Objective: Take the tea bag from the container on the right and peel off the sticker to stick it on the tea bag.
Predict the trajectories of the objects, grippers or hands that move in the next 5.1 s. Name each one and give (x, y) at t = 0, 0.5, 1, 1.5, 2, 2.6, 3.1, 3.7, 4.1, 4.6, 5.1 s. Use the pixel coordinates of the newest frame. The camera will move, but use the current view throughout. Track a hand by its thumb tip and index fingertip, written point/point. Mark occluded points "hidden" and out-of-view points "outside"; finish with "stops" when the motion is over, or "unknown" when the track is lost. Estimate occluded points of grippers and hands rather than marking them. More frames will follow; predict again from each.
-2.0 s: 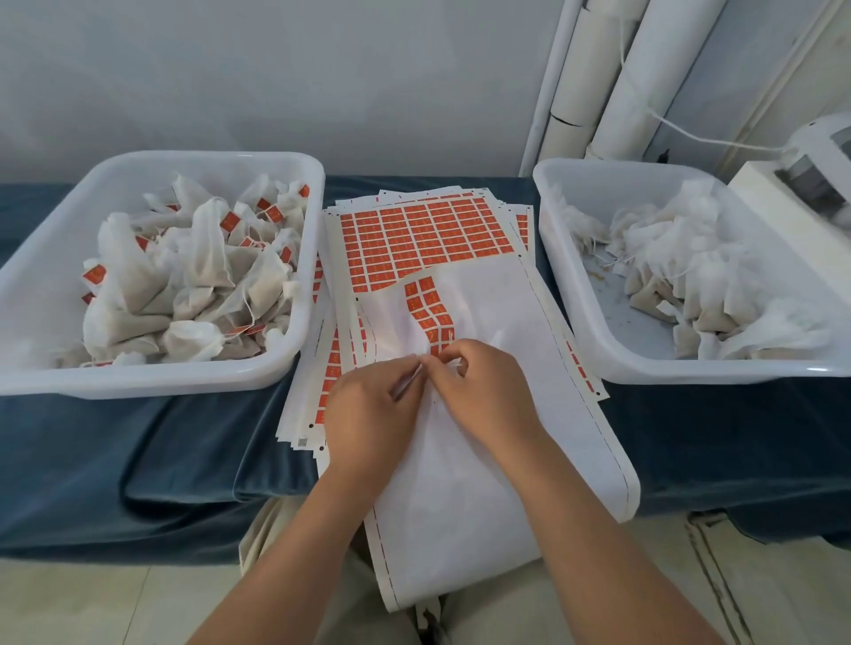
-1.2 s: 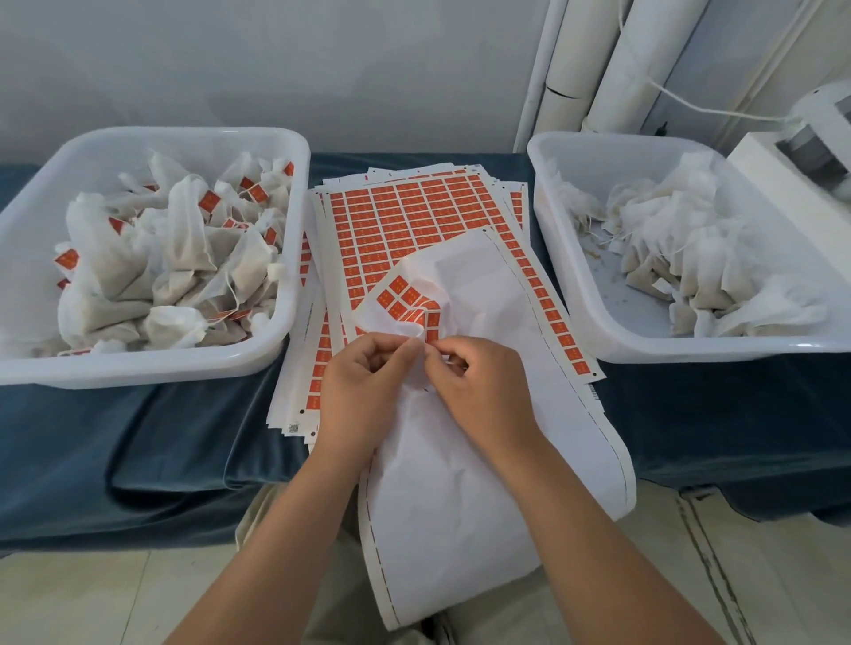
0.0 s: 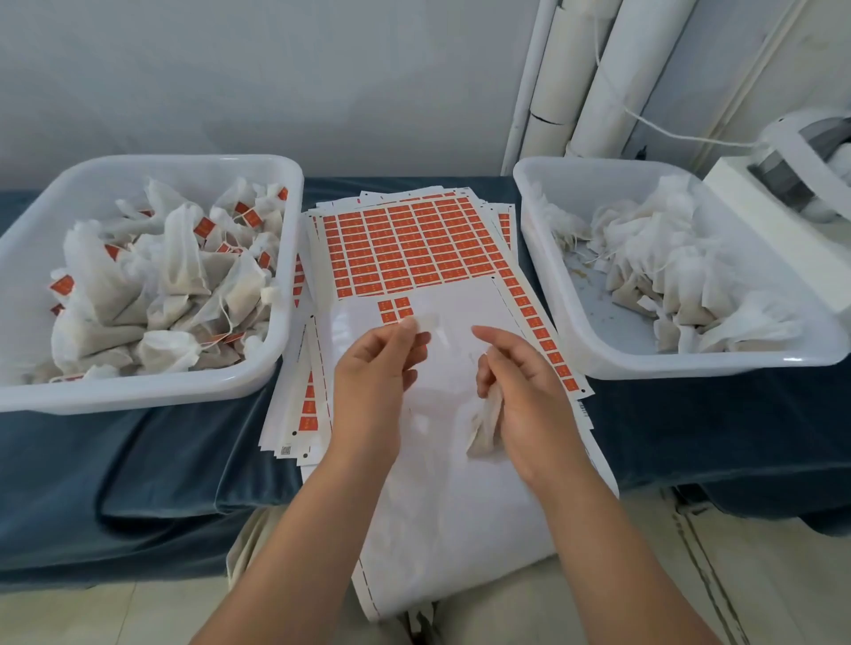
white tea bag: (485, 426) (462, 406) (486, 417) (465, 450) (438, 454) (447, 451) (434, 472) (441, 438) (450, 446) (412, 400) (213, 291)
small orange sticker: (425, 323) (475, 346) (486, 363) (499, 375) (494, 382) (482, 394) (481, 408) (468, 379) (475, 381) (405, 318) hidden
left hand: (401, 318)/(417, 320) (455, 337)/(470, 342) (479, 356)/(497, 368) (491, 359)/(500, 393) (480, 360)/(504, 385) (475, 362)/(474, 397) (481, 398)/(473, 425) (455, 362)/(471, 378) (462, 371)/(483, 381) (390, 304)/(408, 317) (202, 212)/(196, 239)
right hand: (489, 349)/(471, 330) (491, 348)/(497, 302) (493, 341)/(495, 298) (503, 344)/(504, 309) (511, 349)/(500, 320) (503, 358)/(487, 336) (493, 366)/(480, 338) (510, 339)/(501, 334) (479, 381)/(478, 407) (486, 375)/(460, 396) (475, 381)/(460, 395)

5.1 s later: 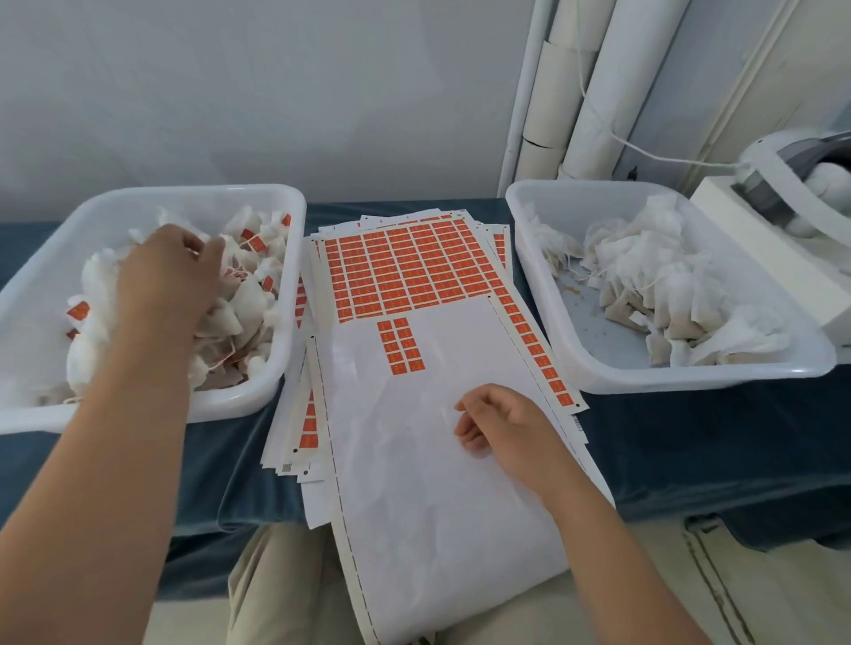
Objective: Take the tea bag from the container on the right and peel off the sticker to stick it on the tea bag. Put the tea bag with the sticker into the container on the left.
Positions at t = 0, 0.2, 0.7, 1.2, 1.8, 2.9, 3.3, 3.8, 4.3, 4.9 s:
white sticker backing sheet: (445, 459) (445, 459) (445, 459) (445, 459) (445, 459) (445, 459) (445, 459) (454, 462) (457, 465) (460, 477)
white tea bag: (219, 314) (245, 306) (232, 308) (218, 310) stops
white tea bag: hidden hidden hidden (649, 344) (530, 374) (456, 476) (476, 432) hidden hidden hidden
left hand: (211, 239)/(204, 265) (238, 246)/(216, 256) (263, 179)/(272, 201) (450, 379)/(449, 387) (553, 403)/(514, 318) (461, 413)/(475, 458) (463, 393)/(480, 423) (377, 386)/(371, 417) (397, 386)/(402, 381) (407, 392)/(414, 379)
right hand: (470, 396)/(456, 410) (468, 396)/(455, 408) (637, 311)/(654, 350) (658, 331)/(651, 335) (550, 346)/(539, 313) (527, 391)/(548, 435) (544, 361)/(534, 390) (430, 371)/(431, 394) (413, 372)/(416, 364) (417, 377)/(417, 391)

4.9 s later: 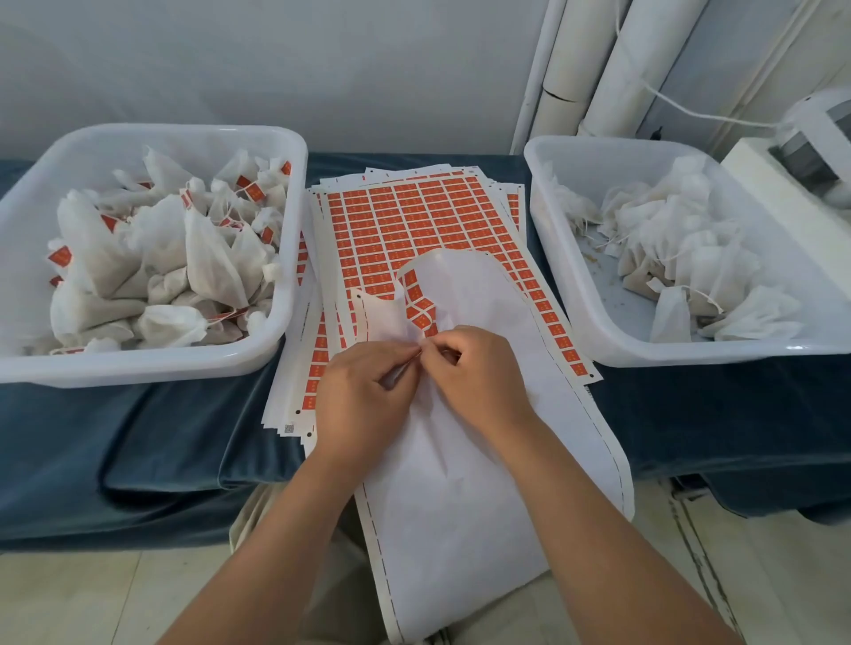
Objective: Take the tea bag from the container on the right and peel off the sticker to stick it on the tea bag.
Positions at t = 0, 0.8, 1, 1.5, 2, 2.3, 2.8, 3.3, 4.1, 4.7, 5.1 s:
white sticker backing sheet: (472, 446) (472, 435) (472, 436) (469, 429) (476, 437) (479, 422) (488, 416) (468, 393) (459, 387) (443, 387) (429, 405)
small orange sticker: (428, 331) (429, 332) (427, 335) (428, 329) (429, 322) (430, 326) (430, 327) (423, 315) (417, 308) (405, 329) (407, 326)
left hand: (415, 356)/(423, 343) (413, 352)/(415, 346) (411, 353)/(415, 351) (405, 348)/(405, 344) (424, 328)/(408, 316) (393, 300)/(399, 298) (419, 334)/(409, 297) (427, 318)/(407, 292) (427, 347)/(422, 336) (377, 328)/(381, 330) (377, 313)/(376, 313)
right hand: (425, 341)/(424, 356) (423, 344)/(423, 344) (427, 344)/(426, 352) (440, 338)/(431, 343) (444, 327)/(439, 332) (452, 325)/(444, 332) (436, 328)/(442, 321) (430, 324)/(425, 325) (448, 342)/(441, 335) (416, 372)/(411, 338) (403, 335)/(414, 353)

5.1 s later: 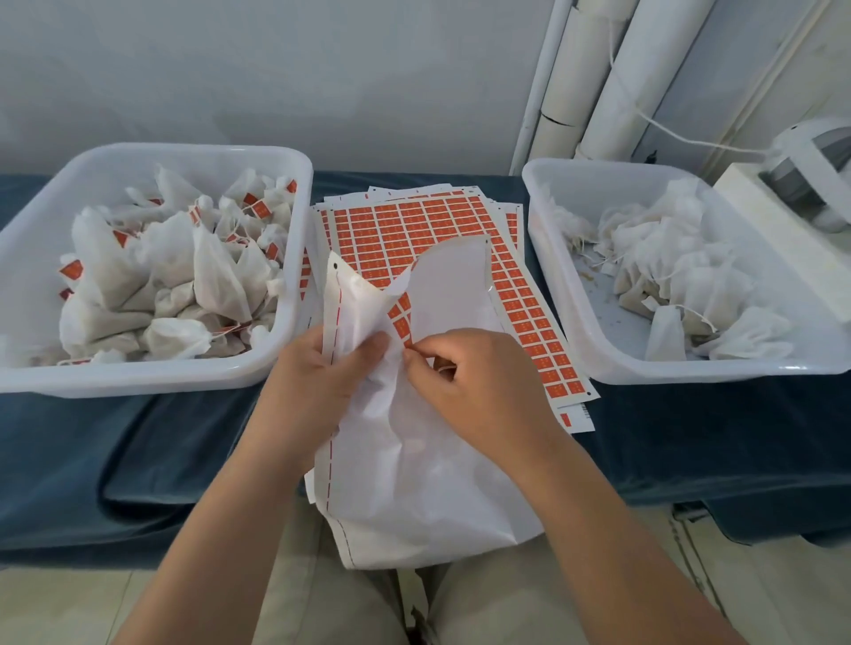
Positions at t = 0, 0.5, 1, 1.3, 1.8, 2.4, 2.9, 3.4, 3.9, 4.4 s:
white sticker backing sheet: (425, 419) (427, 408) (471, 464) stops
white tea bag: hidden (499, 431) (510, 433) (493, 443) (448, 435) (458, 432) (452, 434) (430, 448) (430, 485) (418, 474)
small orange sticker: (407, 342) (454, 333) (478, 327) (451, 326) (427, 325) (472, 354) (479, 365) (478, 365) (464, 379) (467, 389)
left hand: (377, 328)/(377, 329) (365, 318)/(363, 313) (432, 323)/(431, 320) (434, 316)/(447, 321) (407, 316)/(424, 325) (456, 338)/(478, 344) (458, 346)/(482, 352) (439, 334)/(481, 361) (463, 370)/(481, 375) (460, 373)/(468, 403)
right hand: (402, 350)/(413, 368) (470, 340)/(458, 359) (499, 339)/(480, 352) (479, 341)/(458, 353) (469, 360)/(466, 316) (473, 320)/(492, 281) (489, 320)/(510, 284) (498, 325)/(520, 298) (475, 337)/(493, 306) (475, 343)/(491, 313)

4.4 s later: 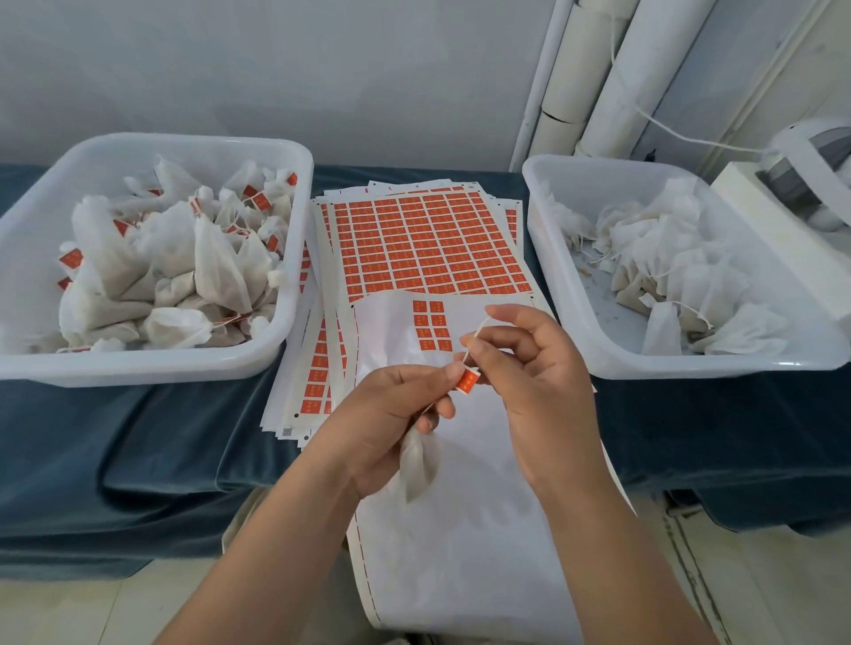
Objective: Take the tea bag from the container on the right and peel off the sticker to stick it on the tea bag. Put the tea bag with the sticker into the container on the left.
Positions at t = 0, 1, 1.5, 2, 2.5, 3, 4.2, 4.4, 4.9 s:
white tea bag: (418, 463) (293, 396) (216, 354) (186, 308) (186, 294) stops
white tea bag: (662, 330) (662, 330) (662, 330) (662, 330) (659, 346) (545, 320) (448, 412) (443, 434) (536, 412)
small orange sticker: (467, 380) (461, 377) (229, 192) hidden hidden hidden hidden hidden hidden
left hand: (460, 364)/(468, 394) (456, 358)/(464, 372) (192, 173)/(223, 196) (188, 229)/(176, 209) (173, 163)/(186, 215) (525, 381)/(499, 284) (482, 397)/(485, 415) (463, 378)/(466, 422) (433, 329)/(385, 301)
right hand: (475, 334)/(491, 305) (473, 365)/(461, 388) (458, 376)/(446, 417) (520, 334)/(511, 337) (641, 309)/(654, 314) (594, 291)/(564, 264) (493, 398)/(502, 433) (520, 393)/(553, 417) (571, 317)/(552, 332)

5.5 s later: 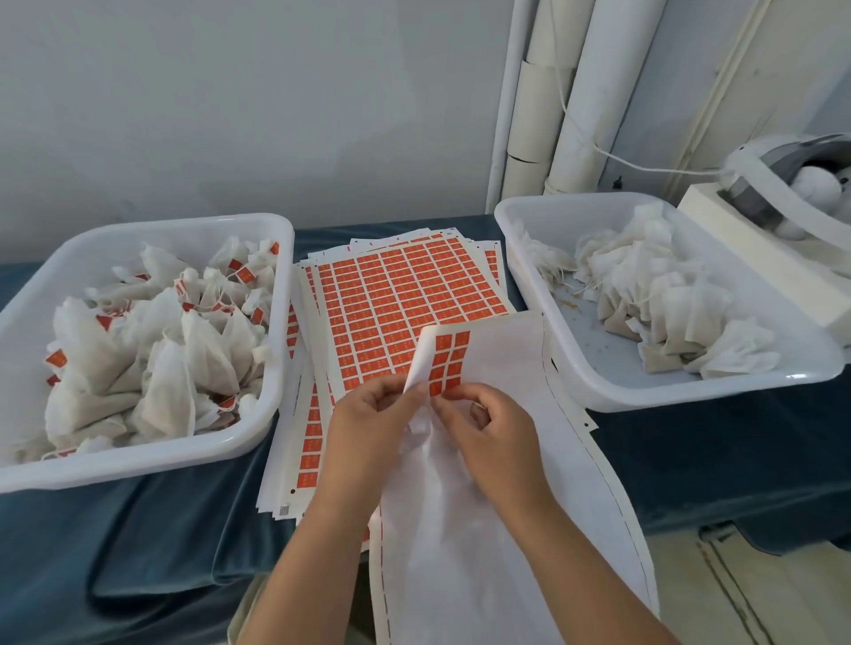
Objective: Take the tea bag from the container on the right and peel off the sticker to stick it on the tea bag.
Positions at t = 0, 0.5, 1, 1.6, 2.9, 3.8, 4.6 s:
white sticker backing sheet: (499, 485) (489, 489) (447, 490) (448, 533) stops
white tea bag: hidden hidden (523, 470) (488, 498) hidden hidden (413, 558)
small orange sticker: (443, 386) (433, 391) (499, 367) (437, 366) (478, 424) (478, 483) (471, 469)
left hand: (421, 377)/(419, 383) (402, 380)/(416, 397) (369, 367)/(359, 366) (421, 375)/(439, 378) (473, 423)/(477, 442) (460, 464)/(494, 499) (448, 444)/(490, 478)
right hand: (435, 395)/(443, 388) (423, 411)/(428, 408) (519, 372)/(507, 375) (494, 390)/(471, 375) (518, 336)/(460, 321) (461, 334)/(413, 354) (493, 312)/(431, 333)

